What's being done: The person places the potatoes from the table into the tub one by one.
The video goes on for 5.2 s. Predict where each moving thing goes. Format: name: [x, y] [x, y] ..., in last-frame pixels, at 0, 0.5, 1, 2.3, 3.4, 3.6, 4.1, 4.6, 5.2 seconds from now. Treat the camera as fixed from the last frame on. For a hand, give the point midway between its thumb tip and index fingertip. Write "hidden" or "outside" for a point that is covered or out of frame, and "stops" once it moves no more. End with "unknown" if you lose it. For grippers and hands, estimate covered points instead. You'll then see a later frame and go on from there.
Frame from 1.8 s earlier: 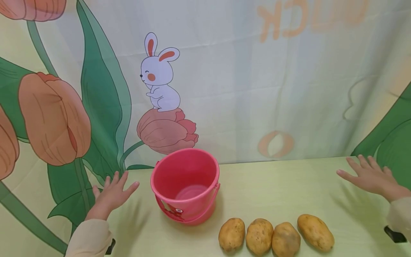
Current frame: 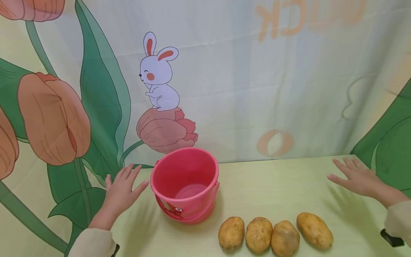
left hand: [150, 170] [152, 172] [154, 176] [164, 182] [173, 193] [174, 194] stops
right hand: [321, 163] [320, 166] [319, 169] [316, 178] [312, 186] [312, 188] [311, 193] unknown

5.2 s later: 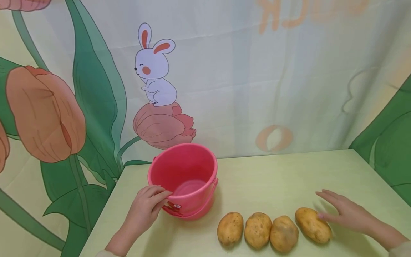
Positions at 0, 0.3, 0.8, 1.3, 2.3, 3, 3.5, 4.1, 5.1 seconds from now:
oblong yellow potato: [313, 226] [313, 226] [313, 226] [313, 226] [314, 224] [314, 224] [314, 220] [313, 212] [306, 199]
right hand: [308, 198] [307, 200] [307, 203] [305, 208] [305, 214] [307, 214] [306, 211] [306, 204] [300, 192]

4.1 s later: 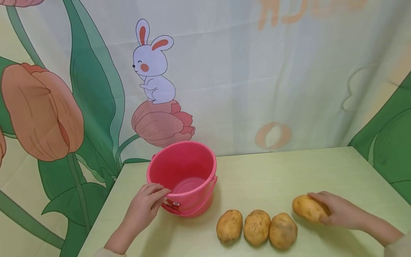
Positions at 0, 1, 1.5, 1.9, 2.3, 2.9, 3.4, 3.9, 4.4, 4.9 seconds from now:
oblong yellow potato: [311, 210] [305, 197] [301, 192] [294, 186] [290, 183] [283, 179] [278, 174] [272, 170] [265, 166] [254, 162]
right hand: [305, 202] [299, 190] [295, 185] [289, 180] unknown

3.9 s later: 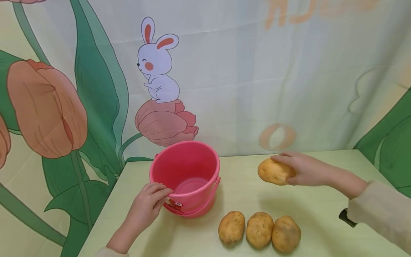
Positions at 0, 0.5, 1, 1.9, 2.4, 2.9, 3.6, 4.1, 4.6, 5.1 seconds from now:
oblong yellow potato: [277, 172] [270, 168] [258, 163] [243, 159] [234, 158] [229, 158] [221, 158] [216, 158] [209, 161] [203, 164]
right hand: [273, 166] [266, 162] [256, 157] [241, 154] [233, 154] unknown

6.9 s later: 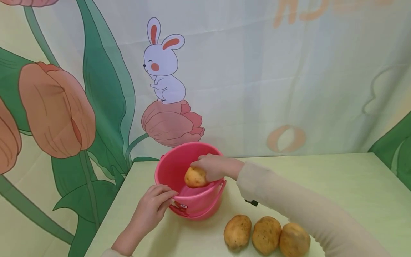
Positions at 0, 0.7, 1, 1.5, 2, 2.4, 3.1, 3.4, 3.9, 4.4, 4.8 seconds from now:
oblong yellow potato: [197, 176] [195, 183] [194, 184] [192, 185] [192, 188] [208, 188] stops
right hand: [198, 172] [196, 178] [195, 179] [193, 179] [193, 183] [193, 181] [195, 176] [197, 174] [199, 172] [202, 169] [205, 165]

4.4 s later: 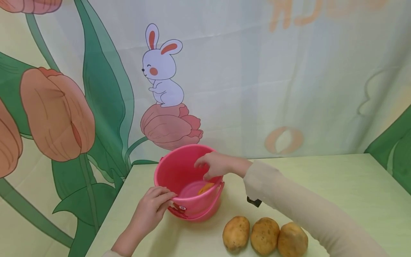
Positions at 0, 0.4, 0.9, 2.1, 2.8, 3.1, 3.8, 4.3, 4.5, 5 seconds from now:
right hand: [200, 171] [203, 166] [209, 168] [228, 173] [238, 179] [243, 185] [254, 195] [259, 200] [262, 203] [267, 209]

